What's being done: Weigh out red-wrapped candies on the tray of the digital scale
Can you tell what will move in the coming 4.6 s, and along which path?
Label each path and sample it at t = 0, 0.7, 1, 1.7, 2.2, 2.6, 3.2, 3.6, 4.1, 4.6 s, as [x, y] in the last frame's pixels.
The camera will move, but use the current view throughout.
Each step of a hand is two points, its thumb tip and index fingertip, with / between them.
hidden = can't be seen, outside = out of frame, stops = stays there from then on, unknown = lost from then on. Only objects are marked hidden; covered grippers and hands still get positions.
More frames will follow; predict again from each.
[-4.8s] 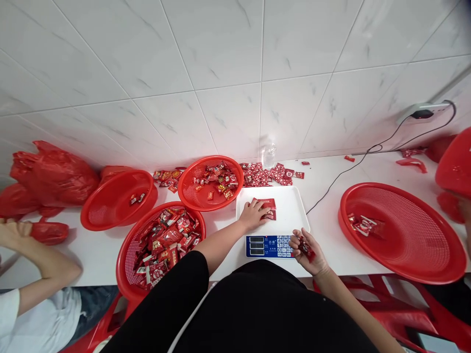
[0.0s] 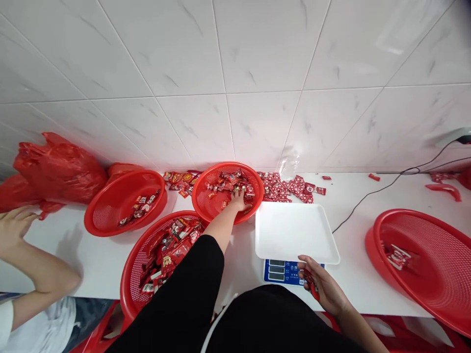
small bunch of dark red candies: [311, 283] [316, 282] [318, 281] [335, 291] [323, 282] [317, 253] [313, 237] stops
left hand: [252, 207]/[244, 189] [251, 203]/[248, 203] [245, 197]/[240, 193] [288, 232]/[285, 224] [283, 236]/[288, 231] [280, 235]/[281, 228] [277, 244]/[281, 235] [272, 238]/[274, 234] [288, 256]/[292, 247] [286, 256]/[287, 256]
right hand: [308, 258]/[300, 257] [310, 256]/[302, 255] [313, 257]/[305, 256] [329, 265]/[322, 264] [315, 261]/[309, 254] [326, 244]/[321, 230] [318, 249]/[311, 236] [333, 261]/[326, 253] [330, 264]/[324, 258] [329, 266]/[322, 259]

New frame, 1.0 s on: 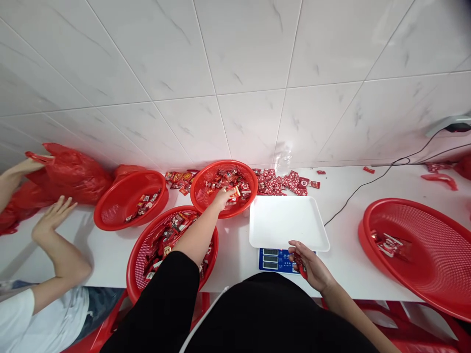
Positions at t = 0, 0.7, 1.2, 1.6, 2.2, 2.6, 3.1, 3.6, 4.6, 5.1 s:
small bunch of dark red candies: [300, 264] [317, 272] [309, 267] [302, 240] [298, 225] stops
left hand: [238, 192]/[234, 189] [277, 222]/[275, 216] [273, 227]/[278, 222] [270, 225]/[271, 219] [269, 234]/[272, 226] [263, 229]/[265, 225] [277, 245]/[281, 237] [275, 245]/[276, 245] [289, 245]/[291, 225] [286, 227]/[285, 211]
right hand: [297, 243]/[291, 243] [312, 250]/[307, 250] [301, 247]/[297, 242] [309, 230]/[307, 219] [302, 235]/[299, 225] [316, 246]/[312, 240] [314, 250]/[310, 245] [313, 251]/[308, 246] [302, 262]/[299, 258] [307, 265]/[305, 262]

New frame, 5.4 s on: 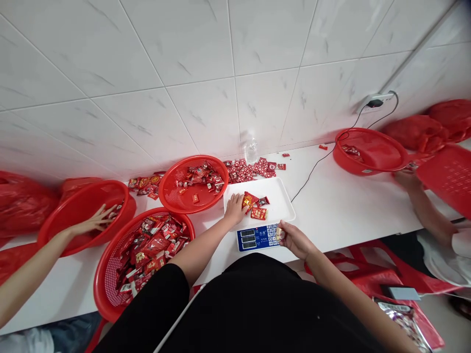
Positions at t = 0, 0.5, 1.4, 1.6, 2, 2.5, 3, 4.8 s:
flat orange-red candy packet: [258, 213] [258, 214] [239, 224] [228, 224] [228, 224] [236, 224] [241, 228] [260, 230]
small yellow, white and red candy: [280, 233] hidden hidden hidden hidden [280, 233] [262, 228] [254, 218]
left hand: [247, 206]/[244, 195] [240, 213]/[240, 205] [242, 222]/[244, 222] [231, 219]/[233, 219] [231, 221]/[231, 219] [239, 223]/[239, 221] [246, 228]/[247, 225] unknown
right hand: [282, 220]/[279, 228] [260, 226]/[262, 210] [256, 220]/[255, 217] [264, 210]/[265, 202] unknown

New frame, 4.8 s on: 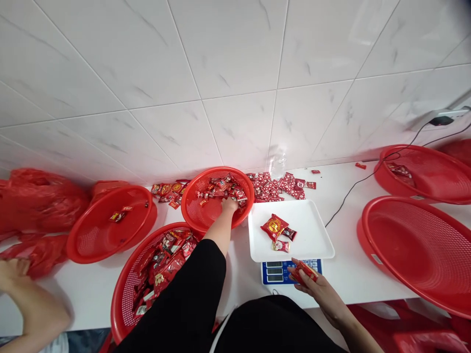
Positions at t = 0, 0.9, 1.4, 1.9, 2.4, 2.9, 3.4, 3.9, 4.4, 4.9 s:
red and gold candy packet: [274, 227] [274, 227] [274, 227] [274, 227] [274, 227] [274, 227] [274, 227] [274, 226] [274, 223] [316, 208]
flat orange-red candy packet: [304, 272] [316, 284] [322, 288] [329, 283] [326, 280] [323, 272] [285, 277] [248, 260] [250, 262] [252, 263]
small red candy: hidden hidden [246, 204] [275, 229] [273, 244] [273, 244] [273, 244] [268, 241] [268, 231] [314, 219]
right hand: [303, 270]/[294, 258] [314, 282]/[302, 269] [321, 286]/[308, 270] [328, 285]/[313, 268] [321, 283]/[310, 267] [318, 278]/[312, 258] [289, 291]/[279, 276] [268, 251]/[270, 228] [276, 235]/[269, 226] [321, 211]/[320, 205]

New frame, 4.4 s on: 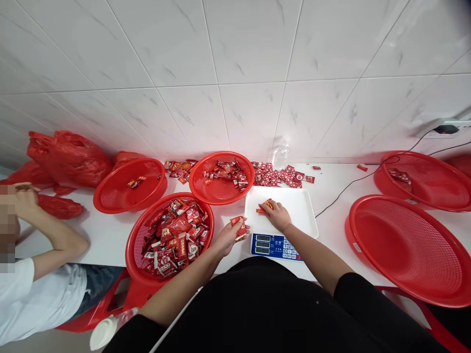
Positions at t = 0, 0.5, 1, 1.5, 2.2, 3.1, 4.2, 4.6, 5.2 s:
red and gold candy packet: [267, 206] [307, 197] [402, 253] stops
flat orange-red candy packet: [239, 227] [240, 227] [248, 227] [245, 232] [266, 237] [271, 231] [265, 222] [271, 227] [283, 236]
small red candy: [261, 211] [303, 205] [337, 216] [372, 226] stops
handful of red candy packets: hidden hidden hidden hidden hidden hidden [227, 185] [220, 179] [256, 196]
left hand: [243, 219]/[245, 220] [245, 220]/[247, 221] [253, 220]/[255, 222] [250, 225]/[252, 227] [274, 244]/[273, 241] [232, 178]/[226, 164] [232, 196]/[227, 182] [224, 187]/[221, 181] [259, 197]/[254, 188]
right hand: [265, 212]/[261, 205] [307, 194]/[309, 191] [361, 223]/[382, 216] [291, 220]/[285, 214] [278, 235]/[270, 227] [272, 225]/[266, 226] [266, 216]/[261, 217] [271, 222]/[265, 222] [283, 231]/[276, 228]

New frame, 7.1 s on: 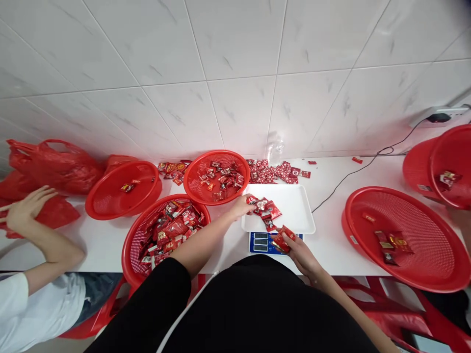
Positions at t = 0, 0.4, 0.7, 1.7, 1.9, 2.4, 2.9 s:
flat orange-red candy packet: [285, 237] [285, 239] [284, 237] [293, 239] [292, 239] [283, 248] [296, 241]
few red and white candies: [254, 203] [251, 213] [250, 218] [257, 217] stops
left hand: [257, 208]/[257, 200] [253, 219]/[253, 210] [252, 216]/[250, 209] [255, 232]/[255, 232] [255, 236]/[255, 237] [248, 246]/[250, 245] [255, 220]/[254, 217]
right hand: [284, 232]/[277, 228] [284, 234]/[279, 229] [282, 235]/[280, 228] [289, 238]/[287, 233] [290, 238]/[288, 232] [278, 242]/[278, 242] [293, 238]/[290, 234]

